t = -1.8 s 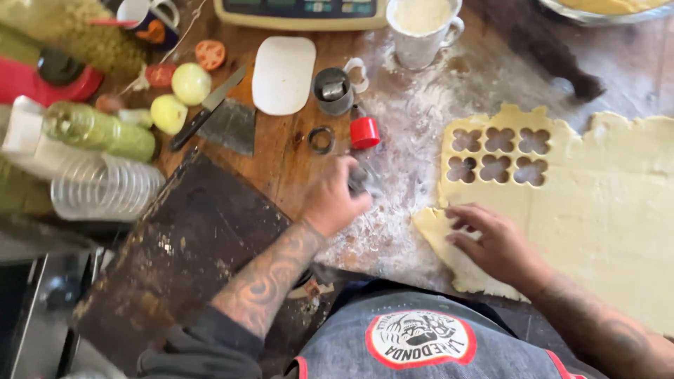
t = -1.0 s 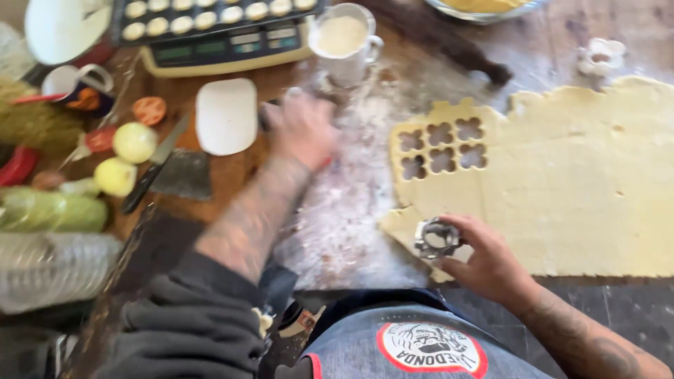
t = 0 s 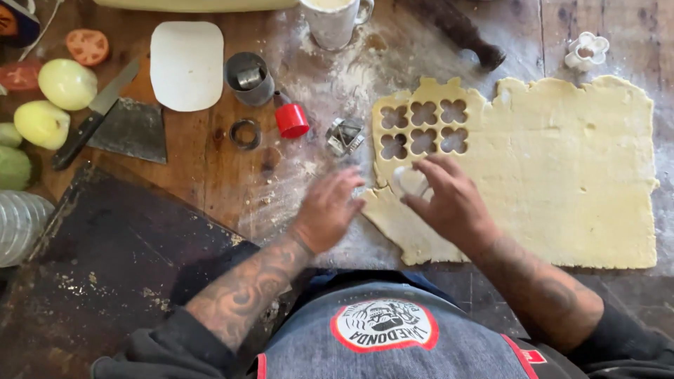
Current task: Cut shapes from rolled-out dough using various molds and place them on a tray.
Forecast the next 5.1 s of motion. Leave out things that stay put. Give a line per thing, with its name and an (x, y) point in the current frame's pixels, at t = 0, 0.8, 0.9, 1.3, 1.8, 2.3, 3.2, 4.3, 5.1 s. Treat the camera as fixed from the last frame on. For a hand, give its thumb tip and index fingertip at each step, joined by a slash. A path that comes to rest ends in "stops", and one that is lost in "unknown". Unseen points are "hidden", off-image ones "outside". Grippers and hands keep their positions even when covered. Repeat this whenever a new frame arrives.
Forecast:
white heart-shaped cutter: (410, 182) (400, 177) (401, 173) (396, 165) (379, 175) (430, 132) hidden (441, 165) (442, 163)
left hand: (364, 211)/(364, 189) (363, 239)/(367, 216) (363, 240)/(367, 216) (332, 213)/(333, 195) (251, 196)/(242, 179) (336, 227)/(329, 197) (334, 232)/(322, 201) (351, 228)/(337, 195) (351, 225)/(337, 193)
right hand: (404, 206)/(412, 169) (399, 193)/(400, 160) (398, 193)/(400, 159) (402, 178)/(399, 152) (383, 188)/(386, 156) (431, 154)/(437, 116) (387, 10)/(402, 4) (442, 179)/(449, 150) (441, 179)/(445, 154)

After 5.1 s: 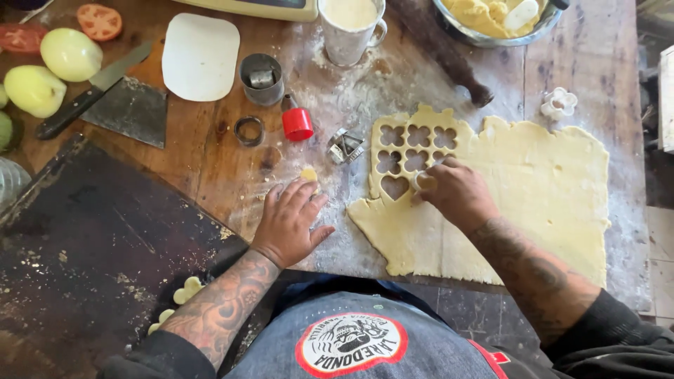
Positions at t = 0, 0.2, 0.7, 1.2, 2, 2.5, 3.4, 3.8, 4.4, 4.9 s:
white heart-shaped cutter: (425, 182) (425, 186) (329, 196) (399, 227) (384, 224) (364, 191) (344, 188) (439, 221) (413, 218) (414, 219)
left hand: (333, 230)/(323, 197) (332, 232)/(322, 199) (327, 233)/(306, 186) (332, 233)/(311, 182) (332, 230)/(316, 185) (328, 225)/(324, 202) (326, 218)/(307, 179) stops
right hand: (417, 198)/(423, 177) (422, 193)/(427, 176) (339, 214)/(343, 185) (397, 234)/(400, 204) (378, 240)/(380, 212) (358, 210)/(367, 177) (348, 210)/(353, 184) (433, 230)/(440, 200) (395, 228)/(418, 175) (380, 235)/(398, 183)

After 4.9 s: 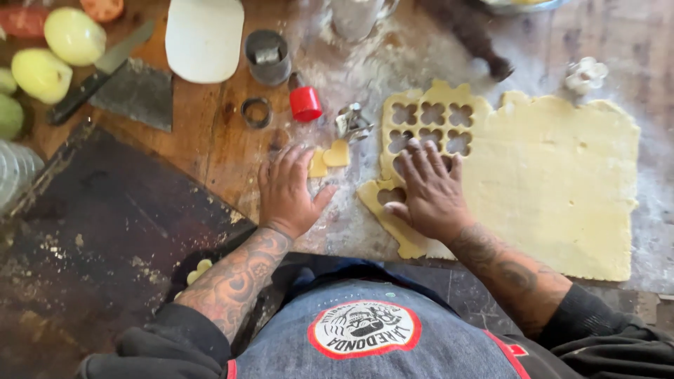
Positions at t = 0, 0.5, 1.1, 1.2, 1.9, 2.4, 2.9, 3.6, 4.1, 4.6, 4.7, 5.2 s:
white heart-shaped cutter: (421, 189) (423, 189) (334, 192) (385, 172) (414, 229) (418, 220) (342, 209) (366, 187) (460, 237) (444, 225) stops
left hand: (333, 191)/(309, 151) (329, 188)/(305, 152) (331, 267)/(329, 243) (331, 268)/(329, 244) (349, 271)/(343, 237) (350, 272)/(344, 238) (341, 273)/(336, 251) stops
right hand: (386, 206)/(405, 153) (423, 206)/(427, 175) (341, 209)/(340, 178) (381, 197)/(390, 162) (421, 248)/(408, 221) (424, 235)/(409, 207) (353, 229)/(349, 206) (378, 202)/(390, 168) (453, 251)/(463, 221) (436, 238)/(447, 212) stops

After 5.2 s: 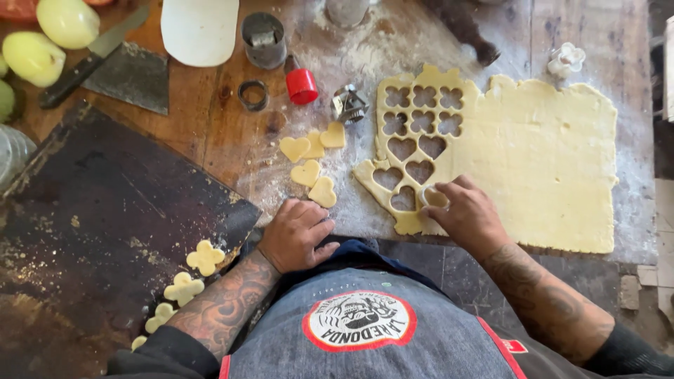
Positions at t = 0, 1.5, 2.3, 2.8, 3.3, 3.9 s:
white heart-shaped cutter: (435, 197) (502, 147) (435, 177) hidden hidden (272, 131)
heart-shaped dough piece: hidden (507, 148) (506, 151) (506, 151) (518, 134) (425, 145)
left hand: (334, 248)/(331, 225) (327, 248)/(326, 224) (324, 251)/(323, 226) (323, 250)/(322, 225) (455, 190)/(478, 158) (283, 129)/(286, 108)
right hand: (428, 211)/(435, 188) (488, 161)/(508, 141) (419, 157)/(443, 120) (405, 164)/(415, 121) (527, 142)/(533, 125) (429, 136)/(430, 124)

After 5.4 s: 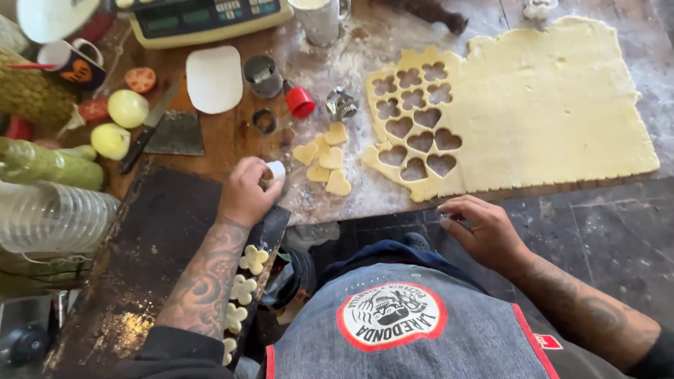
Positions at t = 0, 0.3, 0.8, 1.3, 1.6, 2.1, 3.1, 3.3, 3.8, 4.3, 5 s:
white heart-shaped cutter: (273, 173) (266, 170) (428, 186) (447, 183) (447, 183) (441, 176) (427, 159) (376, 174) (305, 197) (321, 173) (316, 186)
heart-shaped dough piece: (304, 153) (304, 153) (304, 153) (304, 153) (304, 153) (304, 153) (304, 153) (304, 153) (304, 153) (304, 153) (269, 163)
heart-shaped dough piece: hidden hidden hidden hidden hidden hidden hidden hidden (311, 193) (288, 200) outside
left hand: (279, 184)/(265, 171) (273, 183)/(266, 177) (431, 199)/(443, 160) (457, 204)/(435, 155) (376, 194)/(341, 161) (362, 196)/(337, 165) (404, 180)/(399, 171) (344, 176)/(362, 167) (298, 187)/(314, 181) (286, 198)/(289, 190) outside/(103, 363)
right hand: (445, 222)/(444, 211) (446, 236)/(446, 227) (483, 198)/(475, 181) (493, 192)/(485, 151) (462, 169)/(459, 125) (413, 181)/(408, 143) (432, 166)/(425, 144) (389, 189)/(384, 177) (320, 212)/(311, 199) (340, 190)/(321, 165) (271, 162)/(277, 158)

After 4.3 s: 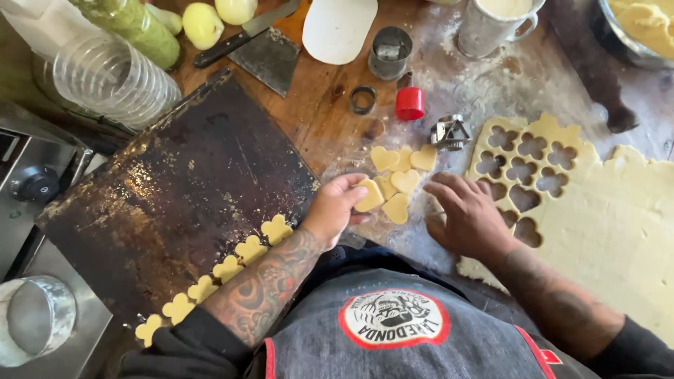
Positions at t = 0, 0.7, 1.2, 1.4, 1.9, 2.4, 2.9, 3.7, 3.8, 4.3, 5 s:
white heart-shaped cutter: (433, 205) (430, 226) stops
heart-shaped dough piece: (403, 158) (403, 158) (403, 158) (403, 158) (403, 158) (403, 158) (403, 158) (403, 158) (403, 158) (403, 158) (414, 176)
heart-shaped dough piece: (384, 158) (373, 149) (167, 281) (160, 284) (142, 303) stops
heart-shaped dough piece: (385, 185) (385, 185) (385, 185) (385, 185) (385, 185) (385, 185) (385, 185) (385, 185) (385, 185) (385, 185) (316, 209)
heart-shaped dough piece: (405, 181) (405, 181) (405, 181) (405, 181) (405, 181) (416, 174) (394, 176) (219, 239) (215, 244) (213, 250) (211, 259)
heart-shaped dough piece: (379, 187) (379, 187) (379, 187) (379, 187) (379, 187) (380, 195) (340, 218) (194, 259) (196, 264) (189, 271) (180, 282)
heart-shaped dough piece: (368, 195) (113, 262) (144, 295) (144, 297) (131, 308) (117, 319) stops
left hand: (365, 190)/(370, 181) (123, 266)/(121, 239) (143, 301)/(143, 277) (146, 310)/(141, 282) (165, 298)/(154, 265) (372, 207)/(375, 188) (329, 212)/(335, 195) (192, 258)/(186, 245) (199, 255)/(196, 239) (273, 243)/(269, 208) (310, 209)/(310, 197)
right hand: (427, 223)/(429, 190) (375, 148)/(384, 148) (187, 266)/(174, 252) (178, 267)/(164, 258) (232, 283)/(215, 272) (427, 183)/(417, 164) (395, 188)/(393, 177) (222, 238)/(203, 230) (231, 237)/(208, 225) (471, 173)/(470, 156) (417, 188)/(417, 163)

